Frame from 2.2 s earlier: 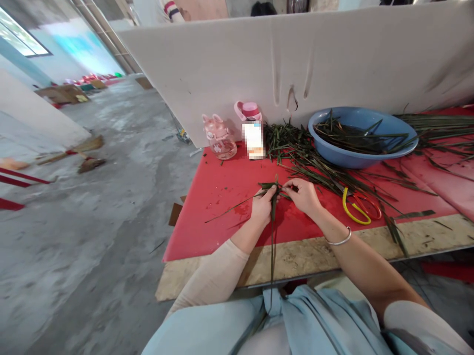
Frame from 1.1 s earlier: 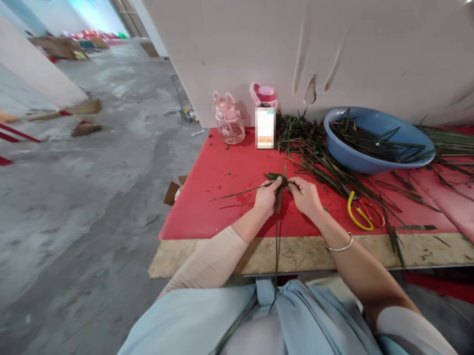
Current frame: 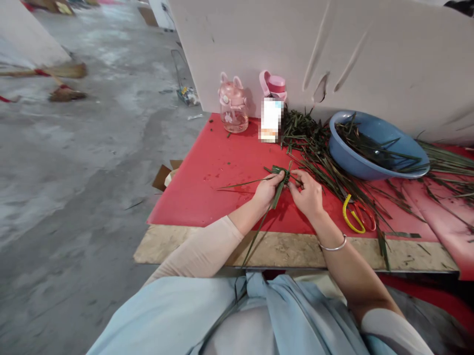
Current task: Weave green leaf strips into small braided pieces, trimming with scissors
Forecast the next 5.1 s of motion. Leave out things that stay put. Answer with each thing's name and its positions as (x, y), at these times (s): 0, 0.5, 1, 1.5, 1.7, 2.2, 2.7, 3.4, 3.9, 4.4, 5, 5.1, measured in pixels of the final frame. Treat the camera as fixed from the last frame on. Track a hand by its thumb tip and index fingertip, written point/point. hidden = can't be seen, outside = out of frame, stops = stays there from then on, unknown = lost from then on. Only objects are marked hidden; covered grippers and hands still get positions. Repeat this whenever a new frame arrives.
woven green leaf piece: (283, 176) (280, 175) (279, 175) (278, 175) (280, 174) (290, 177) (288, 177) (286, 177) (285, 183) (288, 184) (291, 189) (290, 189)
left hand: (286, 171)/(283, 179) (284, 171)/(281, 179) (284, 171)/(281, 177) (282, 170)/(279, 179) (284, 170)/(282, 174) (288, 174)/(279, 173) (287, 178)/(286, 179) (284, 173)/(280, 177) (287, 182)/(291, 185) (289, 188)/(293, 183) (292, 191)/(296, 188) (292, 191)/(296, 189)
right hand: (291, 182)/(288, 175) (285, 182)/(287, 181) (285, 181)/(287, 183) (284, 181)/(283, 183) (285, 179)/(285, 180) (286, 181)/(286, 178) (284, 182)/(286, 188) (297, 184)/(292, 175) (292, 187)/(289, 185) stops

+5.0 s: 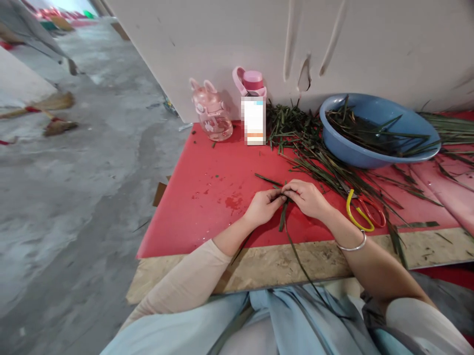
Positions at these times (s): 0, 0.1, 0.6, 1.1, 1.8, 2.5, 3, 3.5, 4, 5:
woven green leaf piece: (285, 197) (284, 196) (277, 187) (283, 192) (286, 193) (283, 192) (281, 192) (281, 192) (295, 211) (287, 199)
left hand: (287, 199)/(291, 194) (287, 199)/(292, 195) (277, 185)/(280, 184) (286, 192)/(288, 188) (286, 198)/(286, 198) (282, 192)/(284, 192) (282, 190)/(280, 199) (283, 192)/(283, 197) (296, 210)/(290, 215) (287, 198)/(288, 200)
right hand: (287, 192)/(281, 195) (286, 194)/(280, 195) (302, 187)/(301, 182) (286, 191)/(288, 196) (289, 188)/(287, 192) (283, 193)/(286, 197) (282, 192)/(285, 198) (281, 191)/(285, 197) (297, 187)/(285, 184) (298, 184)/(290, 176)

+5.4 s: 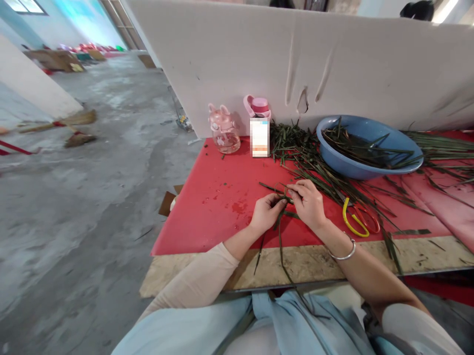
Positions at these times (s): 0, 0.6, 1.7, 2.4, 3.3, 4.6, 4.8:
woven green leaf piece: (286, 199) (283, 199) (278, 195) (275, 190) (278, 191) stops
left hand: (286, 201)/(287, 200) (284, 202)/(285, 200) (279, 192)/(279, 195) (276, 189)/(275, 183) (277, 191)/(275, 188) (277, 190)/(277, 188) (280, 194)/(279, 190)
right hand: (293, 191)/(286, 187) (286, 197)/(283, 199) (283, 203)/(283, 194) (281, 203)/(278, 204) (284, 206)/(286, 212) (286, 199)/(281, 198) (286, 201)/(282, 196)

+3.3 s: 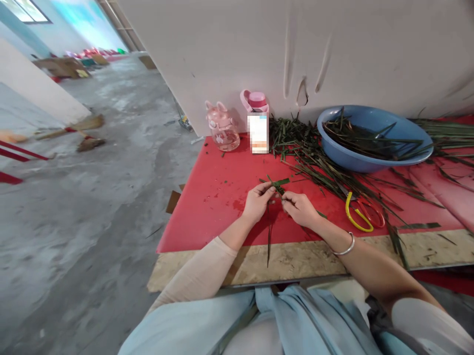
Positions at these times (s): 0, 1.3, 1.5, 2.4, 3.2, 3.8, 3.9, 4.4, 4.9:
right hand: (283, 202)/(285, 208) (285, 195)/(281, 194) (286, 197)/(282, 192) (282, 189)/(282, 197) (277, 201)/(282, 193) (278, 200)/(285, 203) (279, 199)/(286, 203) (278, 197)/(282, 191) (285, 188)/(284, 190)

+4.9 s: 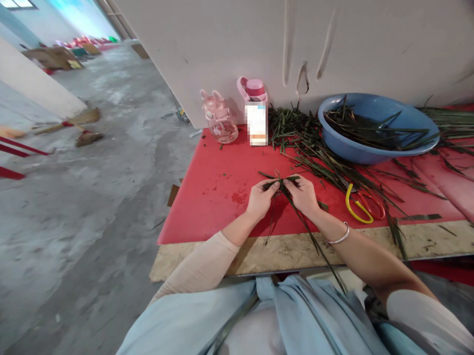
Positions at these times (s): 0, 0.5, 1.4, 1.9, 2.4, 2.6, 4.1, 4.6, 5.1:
woven green leaf piece: (281, 184) (282, 184) (266, 176) (273, 179) (276, 179) (277, 180) (266, 181) (267, 178) (263, 175)
left hand: (281, 184)/(280, 181) (281, 182)/(278, 179) (260, 175)/(265, 170) (273, 181)/(276, 179) (272, 181)/(273, 174) (275, 180)/(277, 179) (266, 182)/(259, 173) (264, 170)/(265, 166) (283, 199)/(288, 197)
right hand: (284, 180)/(283, 182) (285, 178)/(289, 184) (308, 194)/(304, 188) (286, 176)/(284, 179) (287, 178)/(286, 175) (285, 181)/(285, 179) unknown

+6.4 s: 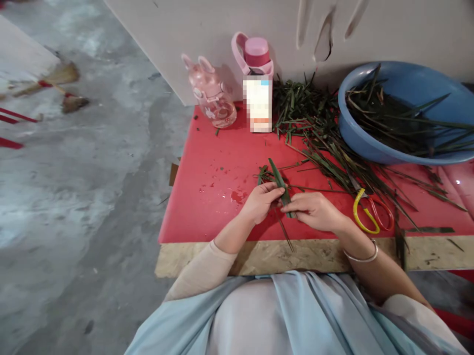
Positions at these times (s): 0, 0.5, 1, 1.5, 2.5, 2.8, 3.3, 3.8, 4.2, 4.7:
woven green leaf piece: (264, 175) (264, 175) (267, 175) (268, 174) (266, 174) (272, 181) (272, 184) (272, 187) (272, 186) (270, 183)
short broad green leaf strip: (281, 186) (278, 188) (312, 178) stops
left hand: (287, 190)/(286, 191) (282, 190)/(283, 189) (270, 191)/(274, 187) (266, 192)/(272, 184) (266, 186)/(270, 177) (275, 187)/(275, 184) stops
right hand: (293, 210)/(282, 210) (293, 215)/(286, 217) (313, 187)/(318, 166) (279, 175)/(281, 173) (298, 173)/(298, 174) (276, 193)/(275, 193) (279, 194)/(279, 196) (285, 199)/(280, 189) (281, 200)/(276, 196) (275, 200)/(276, 197)

